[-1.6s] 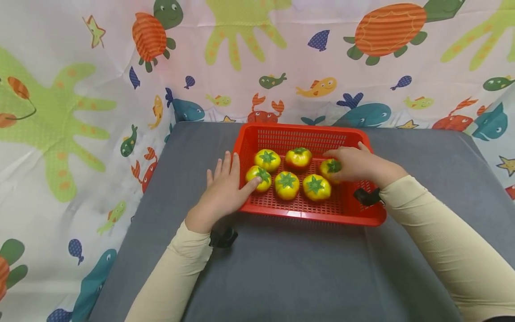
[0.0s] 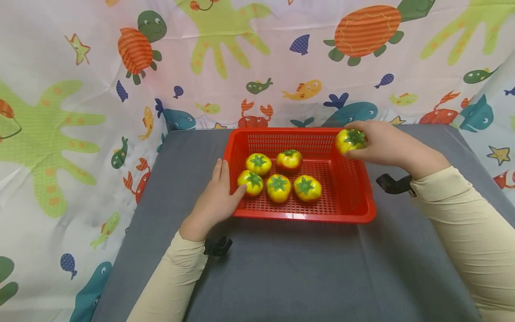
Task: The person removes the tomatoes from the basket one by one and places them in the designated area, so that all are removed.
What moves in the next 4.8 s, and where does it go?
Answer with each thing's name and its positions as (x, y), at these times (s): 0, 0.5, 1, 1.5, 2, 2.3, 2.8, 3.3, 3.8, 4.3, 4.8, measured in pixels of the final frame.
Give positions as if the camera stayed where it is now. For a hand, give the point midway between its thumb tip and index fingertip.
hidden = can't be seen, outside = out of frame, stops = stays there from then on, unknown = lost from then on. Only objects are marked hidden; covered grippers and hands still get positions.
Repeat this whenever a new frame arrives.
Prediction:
yellow toy tomato: (350, 142) (378, 138) (382, 154) (376, 162) (376, 164) stops
right hand: (344, 143) (371, 139) (375, 154) (370, 162) (371, 164) (373, 161) (366, 149) (343, 147) (316, 154) (302, 176) (304, 187)

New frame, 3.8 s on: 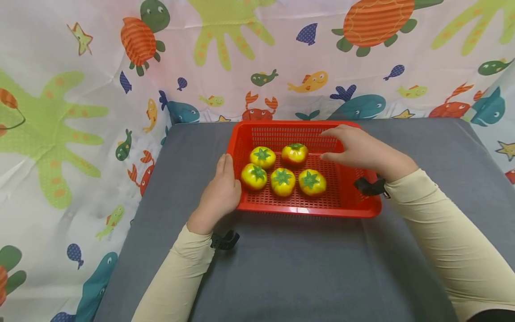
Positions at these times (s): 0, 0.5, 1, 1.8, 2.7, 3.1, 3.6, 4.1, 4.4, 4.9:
yellow toy tomato: (312, 182) (312, 182) (310, 181) (313, 175) (332, 152) (345, 144) (365, 136) (388, 134) (403, 140) (414, 147)
right hand: (322, 149) (307, 170) (308, 182) (312, 176) (331, 154) (345, 143) (363, 136) (387, 132) (401, 137) (414, 144)

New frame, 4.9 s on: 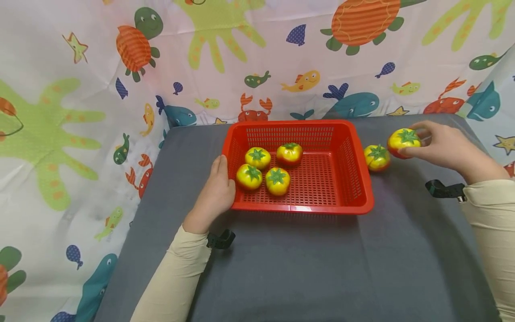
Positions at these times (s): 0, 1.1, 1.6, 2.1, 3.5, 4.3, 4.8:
yellow toy tomato: (404, 143) (404, 156) stops
right hand: (406, 140) (405, 154) (405, 154) (391, 137) (312, 125) (290, 141) (287, 148)

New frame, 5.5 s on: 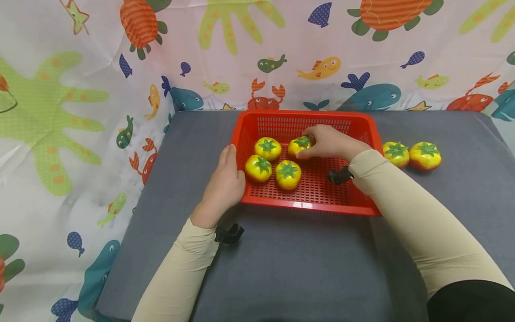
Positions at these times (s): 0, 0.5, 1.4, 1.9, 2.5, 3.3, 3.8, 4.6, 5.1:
yellow toy tomato: (300, 147) (301, 143) (308, 137) (311, 135) (334, 133) (387, 138) (417, 152) (410, 179) (406, 184)
right hand: (300, 147) (301, 142) (306, 136) (309, 133) (331, 131) (381, 135) (409, 148) (402, 177) (396, 182)

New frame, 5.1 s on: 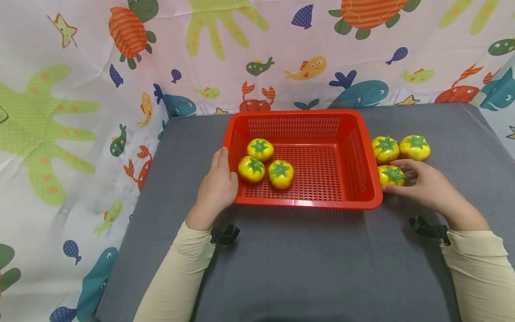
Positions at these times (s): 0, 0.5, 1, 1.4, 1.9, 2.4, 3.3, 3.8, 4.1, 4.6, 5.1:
right hand: (386, 176) (390, 176) (389, 156) (366, 141) (335, 138) (312, 136) (281, 145) (278, 165) (278, 171) (280, 173) (283, 169)

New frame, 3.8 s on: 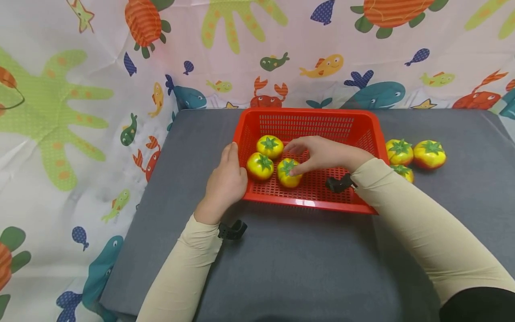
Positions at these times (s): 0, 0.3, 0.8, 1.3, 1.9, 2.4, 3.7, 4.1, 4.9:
yellow toy tomato: (290, 173) (289, 172) (290, 173) (291, 169) (294, 165) (299, 162) (379, 145) (410, 147) (440, 171)
right hand: (289, 163) (288, 170) (290, 172) (293, 168) (296, 164) (301, 162) (381, 147) (411, 147) (445, 169)

